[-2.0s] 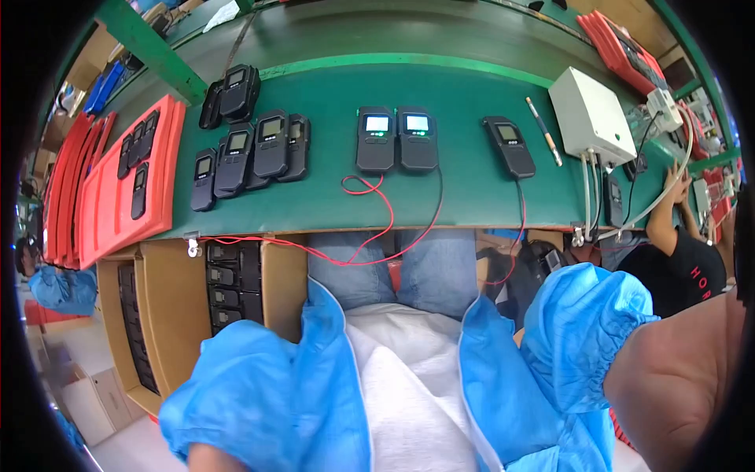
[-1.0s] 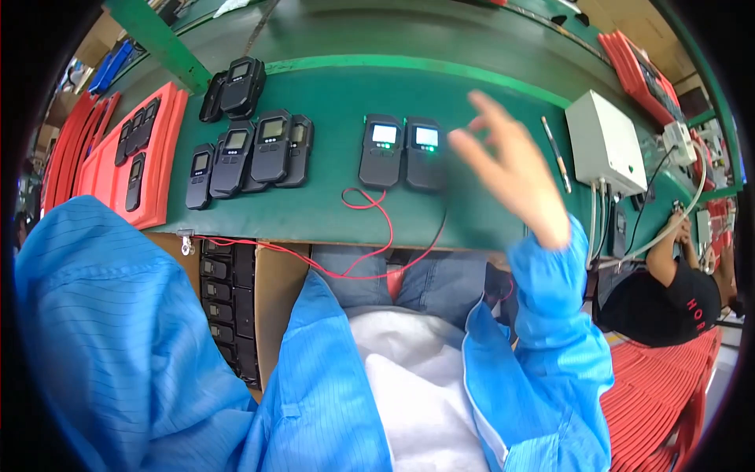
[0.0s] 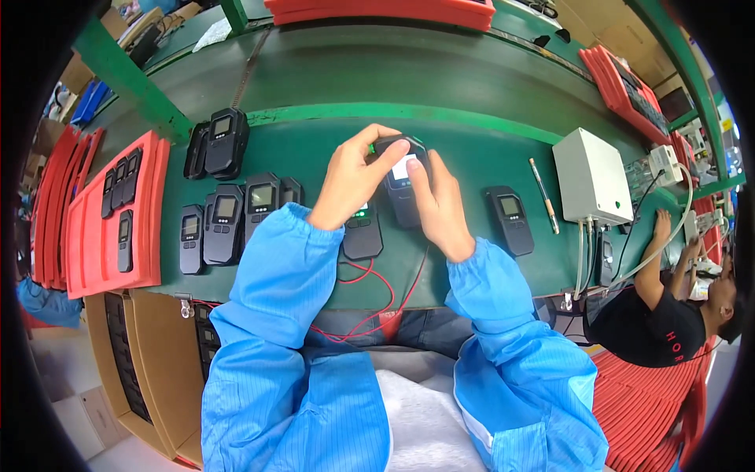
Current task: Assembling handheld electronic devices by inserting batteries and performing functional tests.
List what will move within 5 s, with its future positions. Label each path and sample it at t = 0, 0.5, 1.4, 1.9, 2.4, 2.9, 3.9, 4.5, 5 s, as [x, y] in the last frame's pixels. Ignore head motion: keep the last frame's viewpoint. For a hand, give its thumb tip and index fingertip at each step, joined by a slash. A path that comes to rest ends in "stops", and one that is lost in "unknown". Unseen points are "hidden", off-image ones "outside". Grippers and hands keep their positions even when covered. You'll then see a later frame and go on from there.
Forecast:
black handheld tester: [403, 183] [427, 136] [490, 88] stops
black handheld tester: [361, 227] [361, 227] [361, 227] [387, 174] [387, 149] [364, 48] stops
black handheld tester: [511, 219] [511, 219] [511, 219] [511, 219] [511, 219] [511, 219] [507, 225] [448, 164] [449, 164]
green wired battery pair: hidden [404, 196] [404, 196] [404, 196] [404, 196] [404, 196] [403, 181] [409, 171] [411, 178]
yellow and green wired battery pair: hidden hidden hidden hidden [389, 209] [407, 171] hidden hidden hidden
left hand: [406, 145]/[403, 142] [390, 133]/[374, 120] [351, 132]/[342, 122] [376, 140]/[373, 139] [370, 112]/[371, 118] [308, 83]/[295, 71] [407, 185]/[401, 157] [421, 172]/[414, 151] [411, 165]/[412, 145]
right hand: [411, 163]/[413, 164] [444, 135]/[437, 133] [348, 258]/[349, 203] [396, 154]/[379, 148] [410, 144]/[388, 152] [406, 145]/[377, 146] [497, 244]/[516, 219] [444, 186]/[460, 161] [445, 186]/[461, 163]

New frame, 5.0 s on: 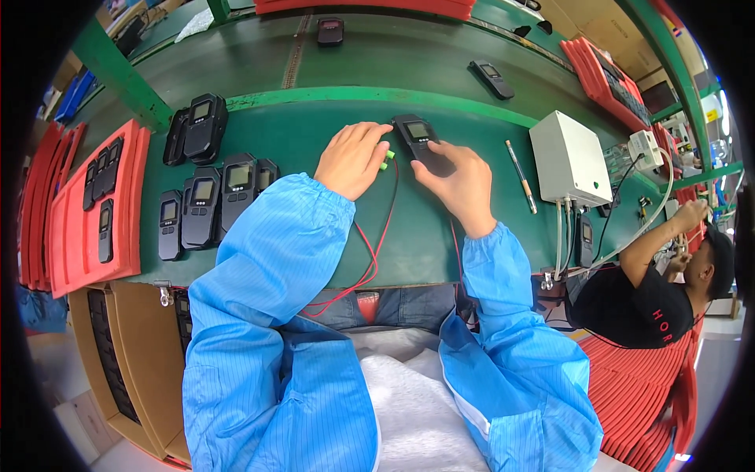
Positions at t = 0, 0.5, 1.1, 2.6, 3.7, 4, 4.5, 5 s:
black handheld tester: [238, 190] [238, 190] [221, 192] [334, 135] [358, 147] [349, 160] [361, 152] [376, 154]
black handheld tester: [202, 206] [202, 206] [202, 206] [202, 206] [202, 206] [221, 196] [291, 189] [292, 155]
green wired battery pair: [386, 159] [373, 151] [373, 151] [350, 163] hidden hidden hidden hidden
left hand: [385, 148]/[386, 129] [327, 160]/[339, 133] [266, 178]/[243, 144] [344, 142]/[310, 91] [318, 163]/[309, 125] [245, 195]/[221, 168] [305, 203]/[284, 162] [307, 153]/[287, 120]
right hand: [420, 167]/[435, 145] [419, 164]/[433, 144] [395, 163]/[411, 134] [348, 184]/[370, 162] [356, 174]/[365, 159] [354, 183]/[361, 162] [364, 161]/[381, 106] [345, 201]/[334, 162]

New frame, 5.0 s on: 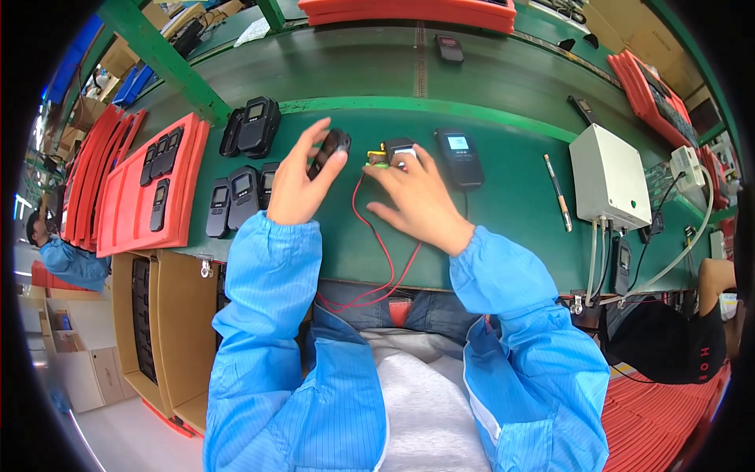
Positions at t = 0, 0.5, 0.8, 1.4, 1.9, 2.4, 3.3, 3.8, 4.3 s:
black handheld tester: [328, 156] [343, 123] [335, 131] [369, 149] [355, 144] [340, 146] [392, 160] [390, 170] [360, 196]
yellow and green wired battery pair: [377, 159] [352, 174] [342, 200] [340, 142] [341, 144] [356, 145] hidden hidden hidden
left hand: [343, 156]/[328, 125] [323, 96]/[344, 90] [300, 99]/[331, 87] [333, 114]/[364, 107] [336, 113]/[346, 105] [348, 156]/[312, 102] [391, 161]/[362, 118] [343, 149]/[324, 118] [253, 207]/[231, 176]
right hand: [379, 203]/[370, 167] [375, 198]/[366, 169] [364, 216]/[353, 197] [398, 159]/[391, 134] [388, 168]/[382, 147] [371, 198]/[380, 159] [401, 178]/[401, 147] [398, 188]/[394, 157] [372, 206]/[366, 158]

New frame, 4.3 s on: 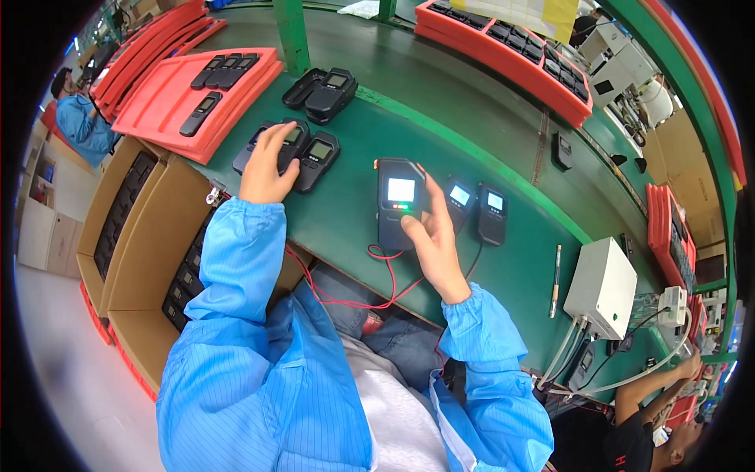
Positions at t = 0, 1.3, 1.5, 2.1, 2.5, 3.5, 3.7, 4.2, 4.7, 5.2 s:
black handheld tester: [492, 214] [492, 214] [492, 214] [492, 214] [492, 214] [506, 220] [487, 210] [489, 218] [486, 229] [488, 227]
black handheld tester: [399, 204] [385, 204] [385, 204] [390, 207] [388, 207] [412, 208] [412, 208] [420, 188] stops
black handheld tester: [284, 145] [331, 171] [300, 147] [281, 154] stops
left hand: [292, 163]/[289, 124] [326, 181]/[327, 150] [304, 169]/[301, 138] [300, 139]/[283, 81] [118, 197]/[119, 37] [331, 85]/outside [390, 242]/[425, 187] [444, 204]/[456, 166] [442, 166]/[448, 163] [420, 138]/[409, 144]
right hand: [406, 219]/[421, 175] [383, 226]/[380, 208] [384, 226]/[381, 210] [385, 228]/[380, 218] [382, 229]/[376, 219] [487, 184]/[488, 174] [491, 191]/[492, 181] [504, 191]/[494, 186] [509, 192]/[496, 189] [520, 194]/[509, 190]

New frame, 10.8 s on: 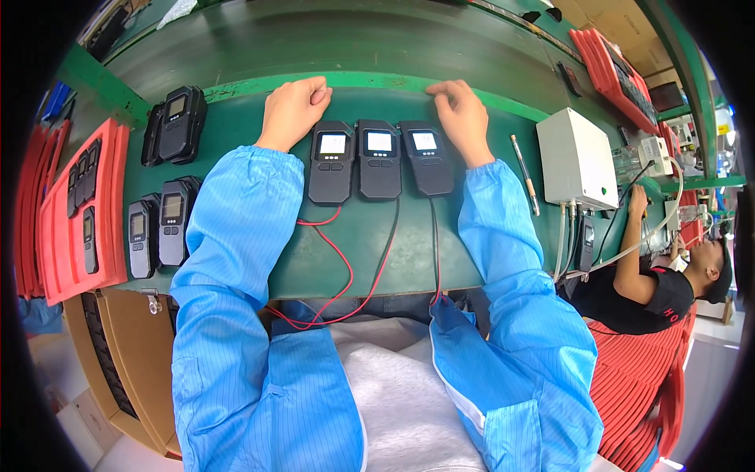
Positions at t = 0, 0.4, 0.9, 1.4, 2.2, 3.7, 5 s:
black handheld tester: [427, 157] [427, 157] [427, 157] [427, 157] [427, 157] [427, 157] [424, 127]
black handheld tester: [332, 162] [332, 162] [332, 162] [330, 164] [318, 179] [325, 179] [310, 172]
left hand: [329, 91]/[304, 101] [327, 92]/[307, 102] [329, 90]/[305, 102] [344, 153]/[327, 121] [311, 100]/[331, 118] [333, 116]/[344, 126] [320, 117]/[314, 117]

